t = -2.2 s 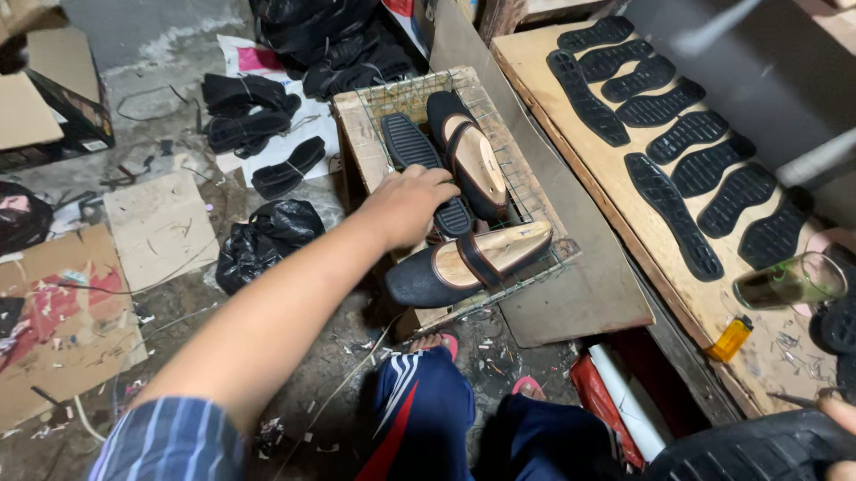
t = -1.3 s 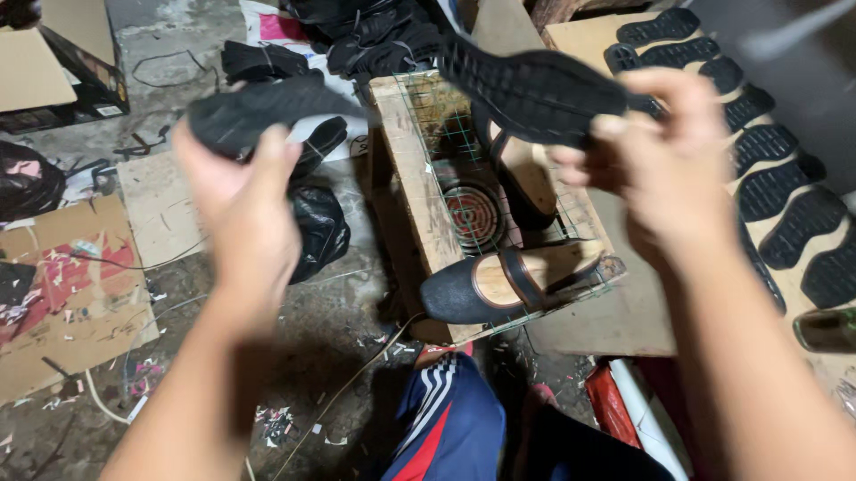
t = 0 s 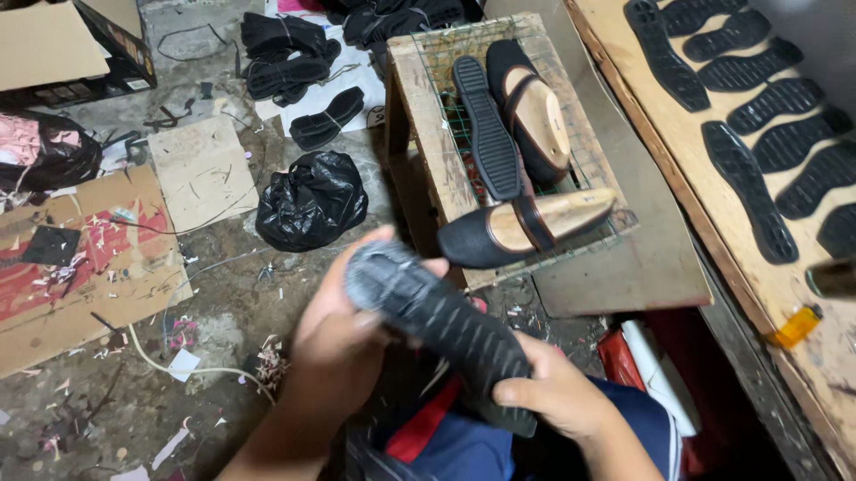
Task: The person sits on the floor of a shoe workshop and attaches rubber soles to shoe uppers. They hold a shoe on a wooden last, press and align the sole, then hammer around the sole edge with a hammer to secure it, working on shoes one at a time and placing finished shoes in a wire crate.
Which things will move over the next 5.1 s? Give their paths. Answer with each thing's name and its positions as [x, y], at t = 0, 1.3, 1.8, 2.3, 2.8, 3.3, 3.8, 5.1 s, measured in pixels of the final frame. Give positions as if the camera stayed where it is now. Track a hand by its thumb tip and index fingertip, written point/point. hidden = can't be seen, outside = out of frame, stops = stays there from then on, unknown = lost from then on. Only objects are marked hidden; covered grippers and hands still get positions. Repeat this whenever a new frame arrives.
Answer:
black ribbed rubber sole: [441, 331] outside outside outside [522, 451] [520, 462] [526, 459] [502, 470]
black strapped shoe on wooden last: [526, 227] [472, 298] [431, 376] [500, 410] [514, 406] [509, 414] [505, 392] [485, 410]
left hand: [370, 312]/[391, 240] [404, 208]/[433, 202] [420, 306]/[424, 268] [486, 389]/[516, 301] [508, 405]/[539, 343] [533, 454]/[540, 349] [541, 445]/[549, 356] [509, 443]/[522, 368]
right hand: [497, 394]/[471, 336] outside [634, 480]/[715, 474] outside [542, 469]/[531, 426] [532, 458]/[515, 416] [538, 458]/[522, 418] [517, 464]/[507, 427]

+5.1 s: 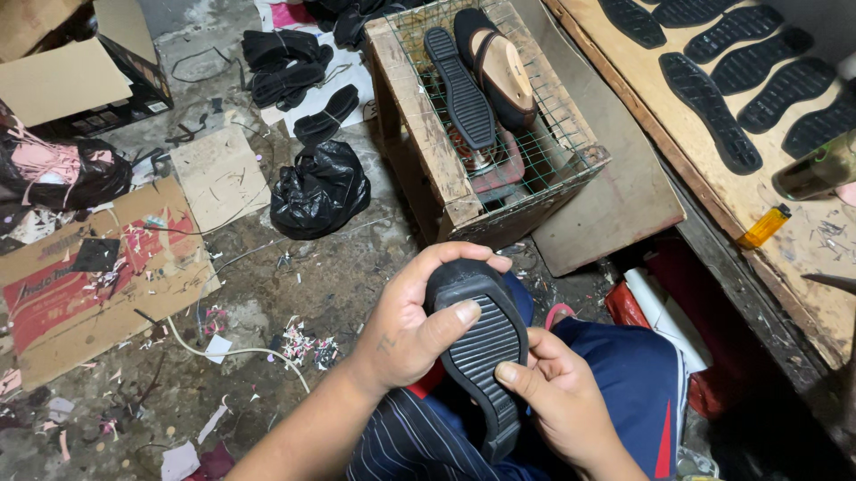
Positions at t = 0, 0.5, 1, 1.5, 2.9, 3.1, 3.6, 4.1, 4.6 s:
black ribbed rubber sole: [484, 358] [456, 360] [448, 356] [454, 291] [631, 453] [623, 456] [585, 406] [576, 399] [540, 407]
black strapped shoe on wooden last: [468, 314] [443, 327] [435, 330] [439, 304] [586, 396] [578, 391] [569, 378] [561, 374] [542, 389]
left hand: [473, 310]/[483, 253] [445, 324]/[451, 267] [434, 319]/[440, 272] [406, 214]/[411, 213] [500, 474]/[522, 390] outside/[535, 381] outside/[552, 379] [515, 478]/[544, 379] [512, 327]/[559, 326]
right hand: [506, 367]/[497, 341] [482, 377]/[473, 352] [473, 371]/[463, 349] [497, 334]/[488, 324] outside/[746, 463] outside/[721, 459] [648, 381]/[656, 351] [635, 362]/[639, 325] [570, 369]/[579, 327]

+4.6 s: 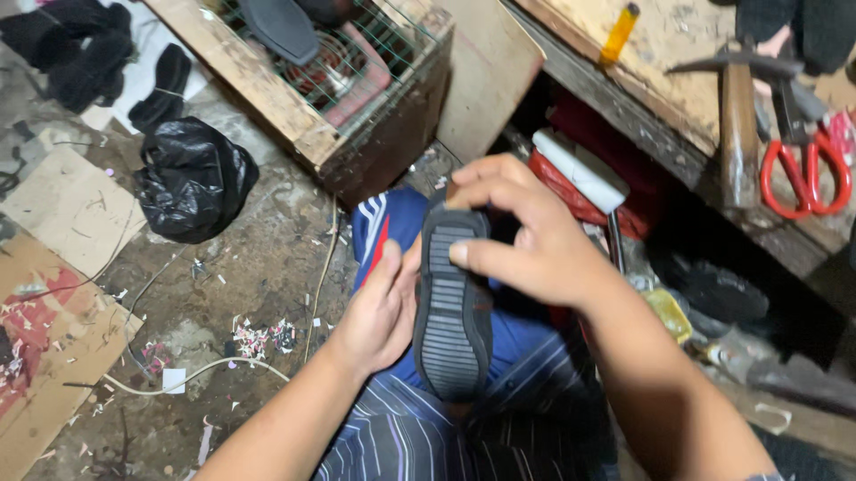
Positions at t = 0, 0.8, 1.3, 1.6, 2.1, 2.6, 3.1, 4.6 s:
black ribbed rubber sole: [452, 305] [457, 339] [459, 337] [458, 341] [460, 343] [450, 344] [451, 281] [418, 289]
black strapped shoe on wooden last: [448, 287] [450, 295] [452, 294] [453, 286] [456, 284] [446, 286] [429, 245] [405, 255]
left hand: [396, 241]/[454, 219] [431, 239]/[471, 195] [436, 250]/[469, 198] [476, 339]/[469, 223] [475, 328]/[472, 226] [460, 329]/[460, 234] [460, 288]/[429, 206] [408, 292]/[401, 229]
right hand: [464, 257]/[458, 213] [492, 323]/[500, 273] [492, 324]/[501, 277] [495, 335]/[503, 288] [494, 327]/[503, 287] [481, 334]/[497, 287] [465, 292]/[466, 232] [423, 295]/[428, 255]

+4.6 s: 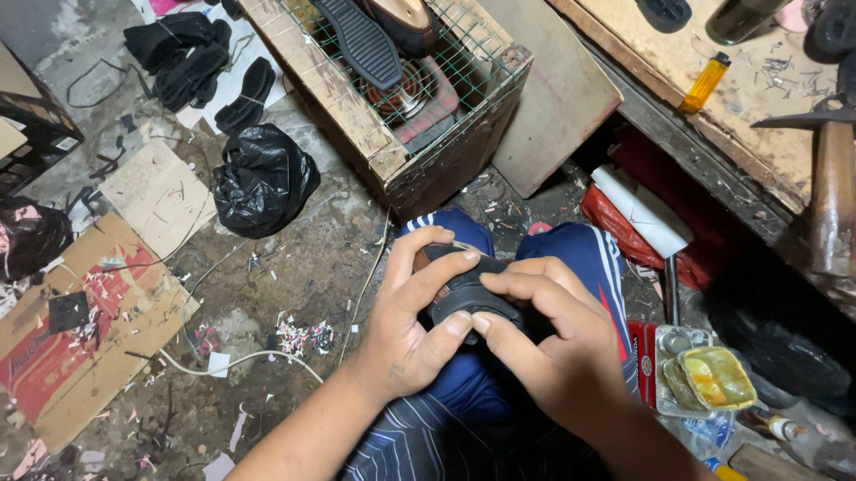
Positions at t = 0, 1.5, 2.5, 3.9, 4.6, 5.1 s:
black ribbed rubber sole: [477, 318] [484, 322] [505, 314] [506, 315] [512, 308] [521, 320]
black strapped shoe on wooden last: [468, 283] [470, 296] [503, 285] [494, 287] [502, 282] [520, 287]
left hand: [469, 320]/[467, 257] [423, 317]/[413, 276] [431, 299]/[423, 267] [443, 314]/[438, 277] [448, 306]/[443, 277] [477, 314]/[479, 269]
right hand: [481, 325]/[491, 286] [445, 327]/[456, 305] [494, 308]/[510, 299] [477, 318]/[481, 292] [487, 309]/[500, 269] [545, 319]/[558, 285]

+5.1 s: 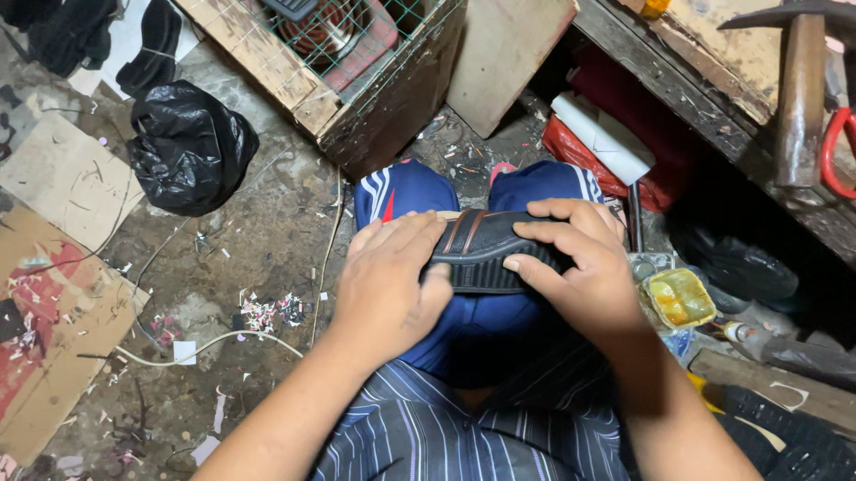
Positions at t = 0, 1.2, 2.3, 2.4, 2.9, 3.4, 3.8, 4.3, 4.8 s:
black ribbed rubber sole: [488, 273] [481, 279] [484, 279] [481, 277] [477, 277] [479, 276] [452, 222] [454, 279] [449, 279]
black strapped shoe on wooden last: [484, 238] [481, 246] [480, 249] [480, 248] [477, 250] [479, 247] [471, 193] [461, 250] [456, 251]
left hand: [440, 273]/[438, 224] [501, 277]/[498, 214] [520, 288]/[525, 223] [528, 284]/[525, 224] [531, 282]/[524, 234] [542, 280]/[528, 228] [394, 221]/[389, 183] [456, 291]/[457, 245] [474, 269]/[455, 259]
right hand: [513, 268]/[523, 230] [524, 269]/[544, 239] [552, 276]/[569, 249] [553, 276]/[568, 254] [555, 280]/[569, 253] [555, 278]/[593, 231] [517, 297]/[552, 211] [495, 292]/[505, 247] [493, 269]/[503, 253]

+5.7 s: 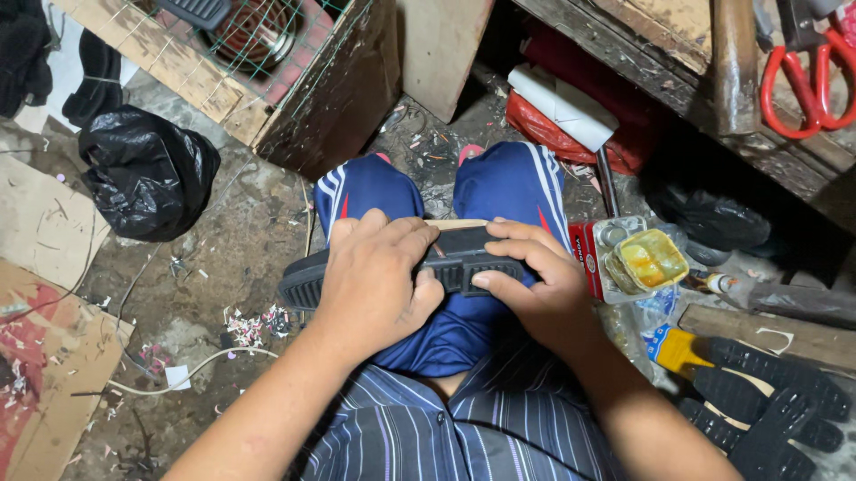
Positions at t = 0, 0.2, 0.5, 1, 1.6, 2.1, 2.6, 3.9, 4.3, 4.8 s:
black ribbed rubber sole: [408, 282] [408, 281] [404, 283] [404, 287] [398, 285] [396, 279] [420, 267] [405, 284] [400, 287] [400, 293]
black strapped shoe on wooden last: [417, 251] [418, 251] [414, 252] [415, 254] [408, 256] [406, 250] [417, 236] [400, 257] [397, 256] [400, 269]
left hand: [432, 279]/[433, 233] [446, 282]/[434, 238] [443, 287]/[432, 245] [443, 283]/[433, 246] [447, 283]/[431, 260] [442, 273]/[433, 243] [384, 277]/[373, 235] [386, 285]/[359, 250] [357, 287]/[340, 266] [355, 297]/[327, 277]
right hand: [480, 281]/[492, 250] [480, 279]/[494, 253] [480, 283]/[505, 231] [471, 285]/[472, 247] [469, 286]/[474, 248] [464, 277]/[475, 233] [443, 272]/[443, 235] [409, 283]/[407, 243] [392, 286]/[388, 250] [378, 297]/[376, 252]

